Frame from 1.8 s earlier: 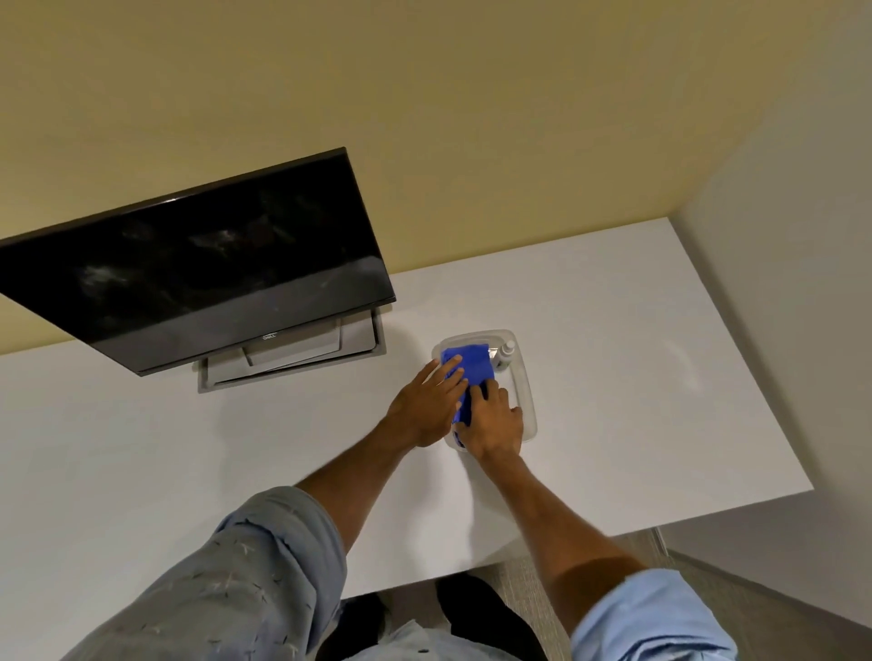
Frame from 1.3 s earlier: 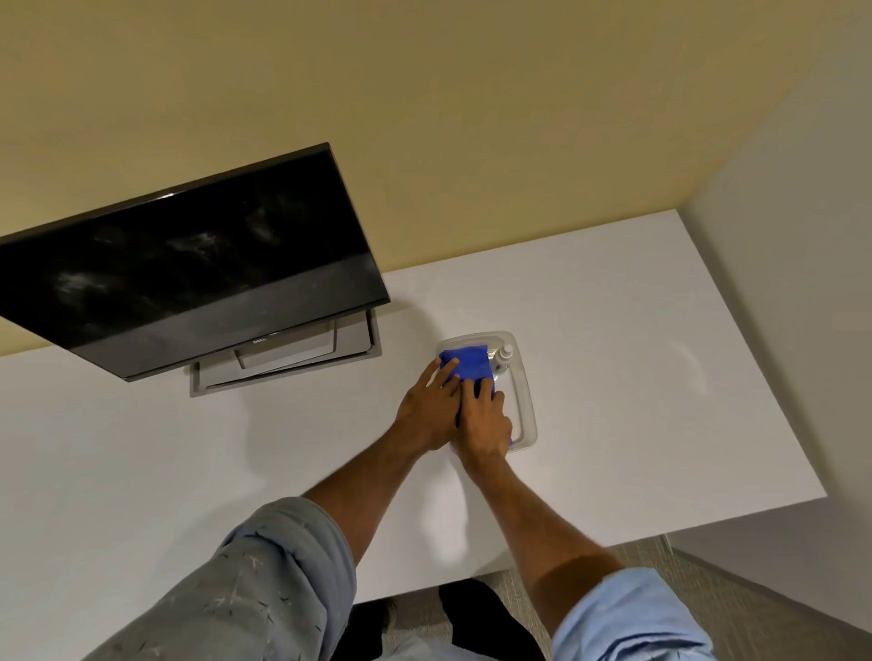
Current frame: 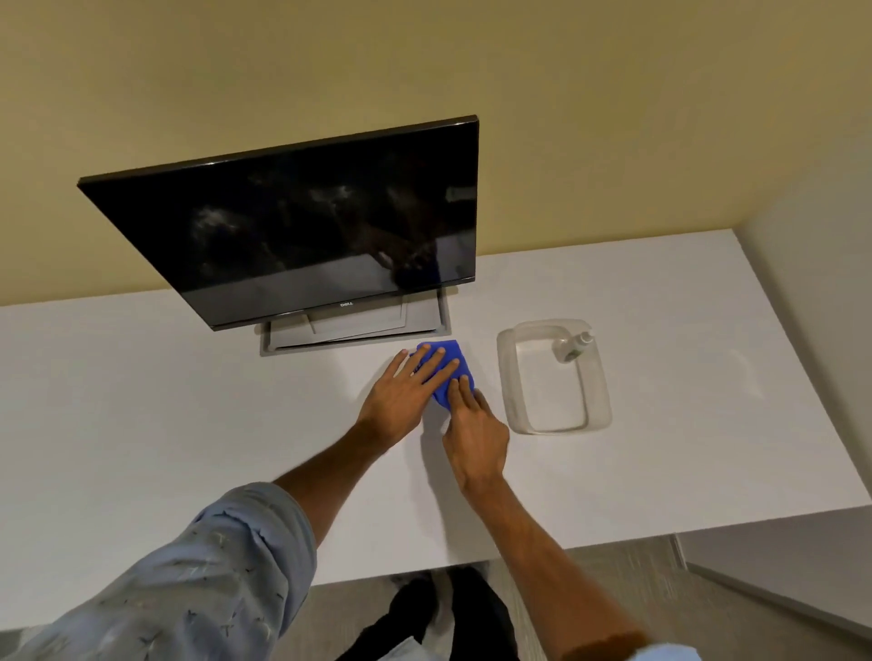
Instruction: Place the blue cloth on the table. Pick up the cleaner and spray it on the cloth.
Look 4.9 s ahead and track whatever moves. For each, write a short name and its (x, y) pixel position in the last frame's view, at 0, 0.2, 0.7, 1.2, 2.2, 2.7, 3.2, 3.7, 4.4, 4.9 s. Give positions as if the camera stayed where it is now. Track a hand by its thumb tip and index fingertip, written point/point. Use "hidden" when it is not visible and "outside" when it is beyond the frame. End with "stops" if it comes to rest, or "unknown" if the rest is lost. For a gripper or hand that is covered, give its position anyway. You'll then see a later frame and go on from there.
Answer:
blue cloth: (446, 373) (428, 390) (426, 406) (430, 408) (431, 419) stops
small white spray bottle: (572, 346) (572, 346) (572, 346) (572, 346) (572, 346) (578, 345) (555, 333) (485, 383) (455, 382) (450, 382)
left hand: (429, 392)/(451, 354) (409, 412)/(424, 367) (412, 410)/(412, 374) (410, 408)/(408, 372) (384, 425)/(364, 395) stops
right hand: (443, 419)/(457, 376) (425, 428)/(436, 389) (417, 440)/(427, 404) (414, 444)/(433, 411) (579, 361)/(604, 350) (573, 349)/(593, 344) (554, 334)/(565, 321) (486, 367)/(468, 375) (433, 365)/(448, 395) (434, 368)/(452, 394)

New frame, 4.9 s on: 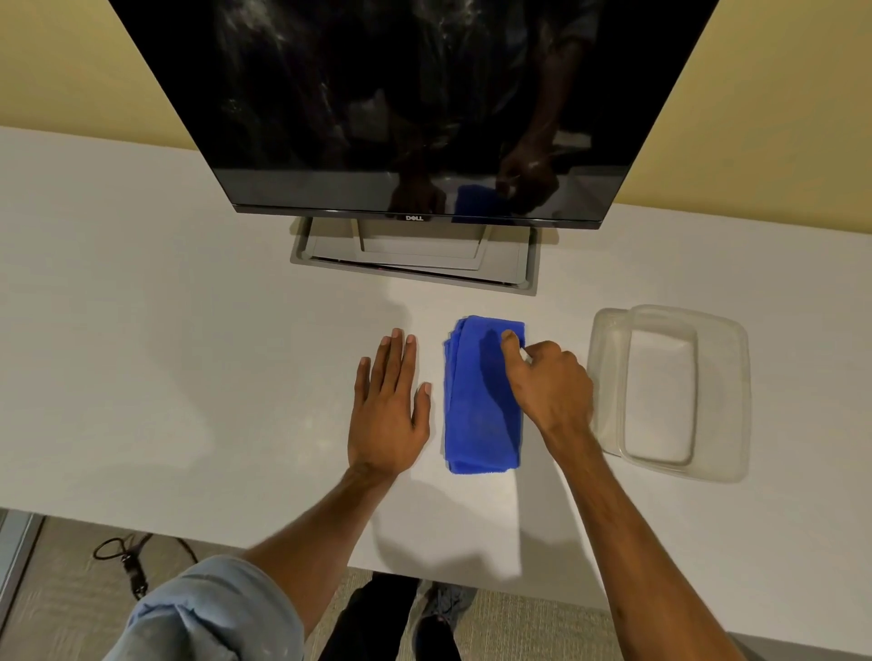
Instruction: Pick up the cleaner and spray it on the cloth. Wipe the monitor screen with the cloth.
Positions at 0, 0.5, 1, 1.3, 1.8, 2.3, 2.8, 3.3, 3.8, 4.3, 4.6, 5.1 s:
blue cloth: (484, 395) (484, 395) (484, 395) (484, 395) (484, 395) (484, 395) (484, 395) (484, 395) (482, 386) (476, 382) (432, 263) outside
small white spray bottle: (525, 356) (532, 370) (524, 383) (537, 379) (590, 356) (583, 364) stops
left hand: (422, 383)/(405, 338) (423, 383)/(405, 338) (425, 383)/(405, 339) (424, 383)/(406, 338) (424, 383)/(404, 338) (424, 383)/(404, 338) (425, 385)/(405, 341) (424, 384)/(407, 340) (450, 411)/(458, 354) (442, 409)/(450, 354) (327, 268)/(311, 199) outside
right hand: (510, 332)/(523, 373) (515, 350)/(533, 395) (514, 351)/(524, 394) (536, 335)/(535, 391) (575, 353)/(593, 336) (568, 357)/(586, 344) (558, 381)/(598, 360) (489, 444)/(497, 412) (505, 405)/(500, 394) (485, 377)/(491, 382) (420, 259)/(463, 227) outside

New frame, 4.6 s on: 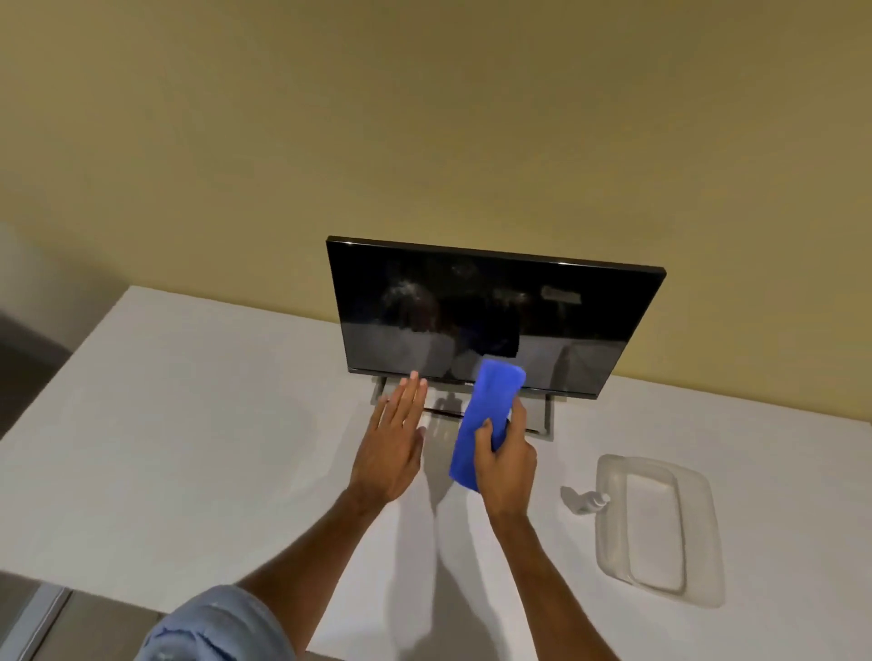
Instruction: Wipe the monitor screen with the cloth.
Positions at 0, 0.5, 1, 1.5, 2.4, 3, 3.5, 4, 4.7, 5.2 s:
blue cloth: (486, 420) (411, 242) (385, 258) (390, 344) (410, 292) (405, 311) (515, 282) (426, 274) (600, 298) (411, 323)
left hand: (423, 423)/(419, 380) (299, 286)/(328, 229) (292, 281)/(328, 234) (294, 288)/(329, 230) (309, 284)/(324, 233) (350, 244)/(374, 225) (352, 240)/(378, 230) (352, 242)/(374, 228) stops
right hand: (487, 423)/(511, 402) (396, 280)/(410, 238) (383, 295)/(357, 243) (392, 364)/(345, 338) (389, 321)/(387, 273) (386, 344)/(356, 295) (485, 301)/(526, 271) (429, 311)/(404, 256) (543, 320)/(593, 277) (392, 354)/(359, 300)

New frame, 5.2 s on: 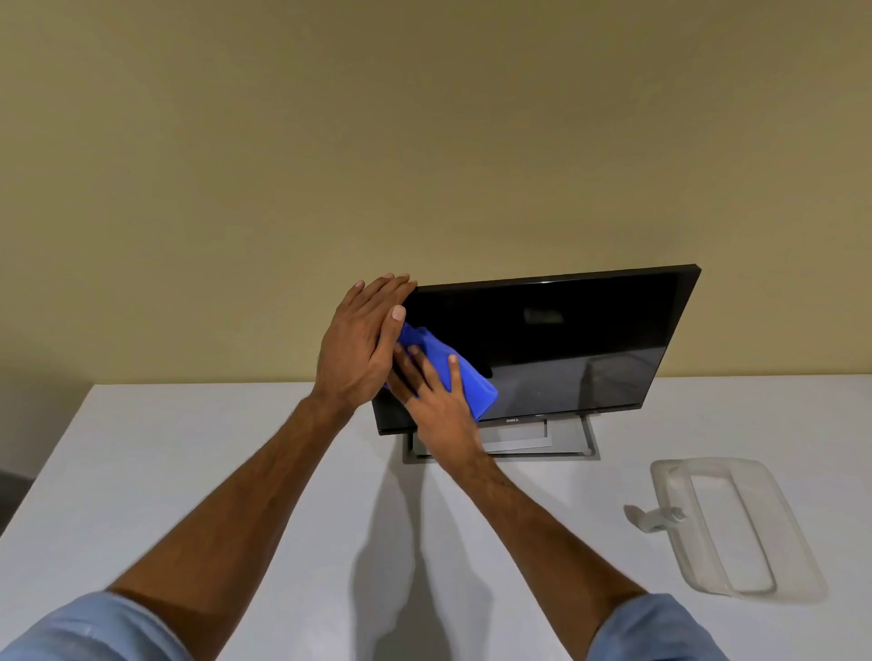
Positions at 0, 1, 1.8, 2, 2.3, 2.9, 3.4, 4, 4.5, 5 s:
blue cloth: (444, 369) (628, 336) (471, 370) (577, 345) (661, 352) (422, 406) (496, 394) (595, 387) (422, 422) (569, 397)
right hand: (432, 407)/(391, 356) (582, 363)/(632, 310) (477, 402)/(450, 353) (559, 384)/(584, 326) (624, 372)/(670, 355) (423, 439)/(388, 390) (508, 427)/(488, 372) (565, 406)/(612, 379) (417, 453)/(386, 411) (544, 433)/(574, 386)

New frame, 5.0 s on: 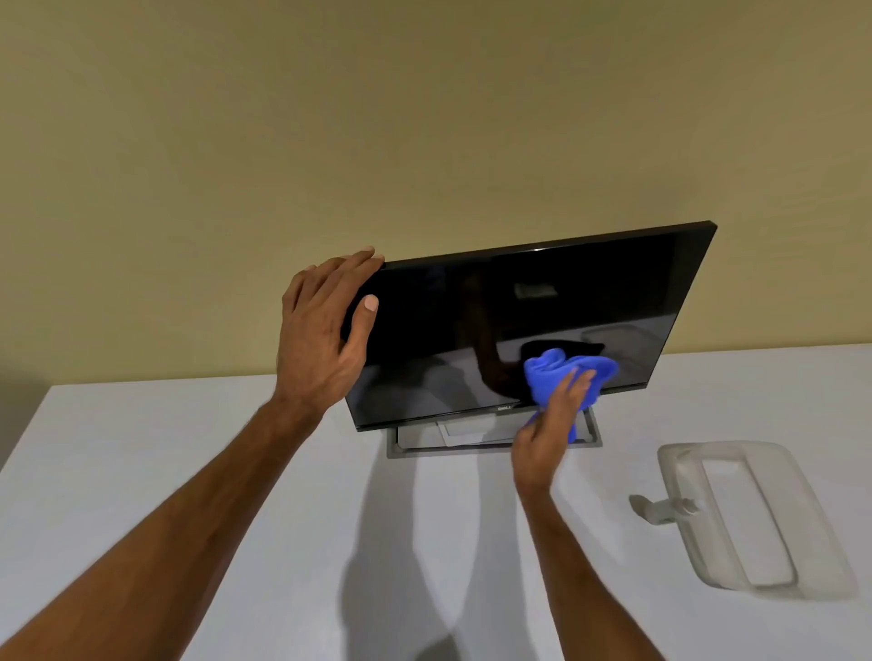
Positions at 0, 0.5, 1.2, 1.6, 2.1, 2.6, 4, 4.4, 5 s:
blue cloth: (567, 382) (582, 386) (389, 429) (405, 334) (392, 307) (405, 376) (424, 409) (418, 288) (466, 406)
left hand: (366, 289)/(374, 256) (369, 292)/(376, 258) (353, 293)/(366, 251) (290, 261)/(339, 261) (280, 258)/(333, 258) (283, 257)/(340, 265) (303, 262)/(334, 264) (302, 276)/(335, 265) (303, 276)/(336, 265)
right hand: (540, 423)/(572, 370) (547, 397)/(597, 378) (405, 463)/(356, 417) (451, 368)/(375, 318) (387, 325)/(324, 315) (401, 398)/(350, 403) (434, 420)/(371, 428) (425, 298)/(370, 284) (478, 416)/(413, 414)

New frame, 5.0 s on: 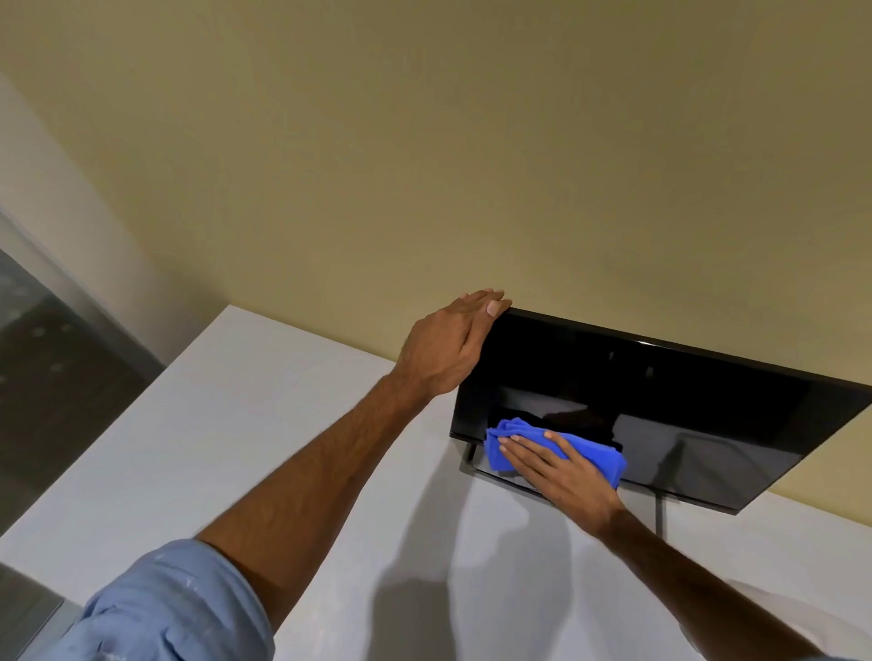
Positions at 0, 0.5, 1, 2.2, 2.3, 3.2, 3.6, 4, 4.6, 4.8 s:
blue cloth: (555, 454) (585, 348) (575, 467) (607, 468) (616, 449) (628, 478) (685, 366) (655, 445) (718, 363) (691, 412)
left hand: (487, 304)/(505, 301) (488, 311)/(505, 299) (486, 315)/(503, 298) (491, 319)/(503, 299) (494, 319)/(502, 300) (549, 318)/(559, 303) (557, 317)/(561, 301) (559, 323)/(565, 302) stops
right hand: (560, 467)/(508, 441) (611, 382)/(562, 324) (579, 481)/(528, 459) (612, 480)/(560, 458) (621, 461)/(570, 436) (638, 489)/(579, 470) (705, 392)/(660, 349) (667, 455)/(612, 432) (729, 394)/(700, 346) (704, 430)/(660, 395)

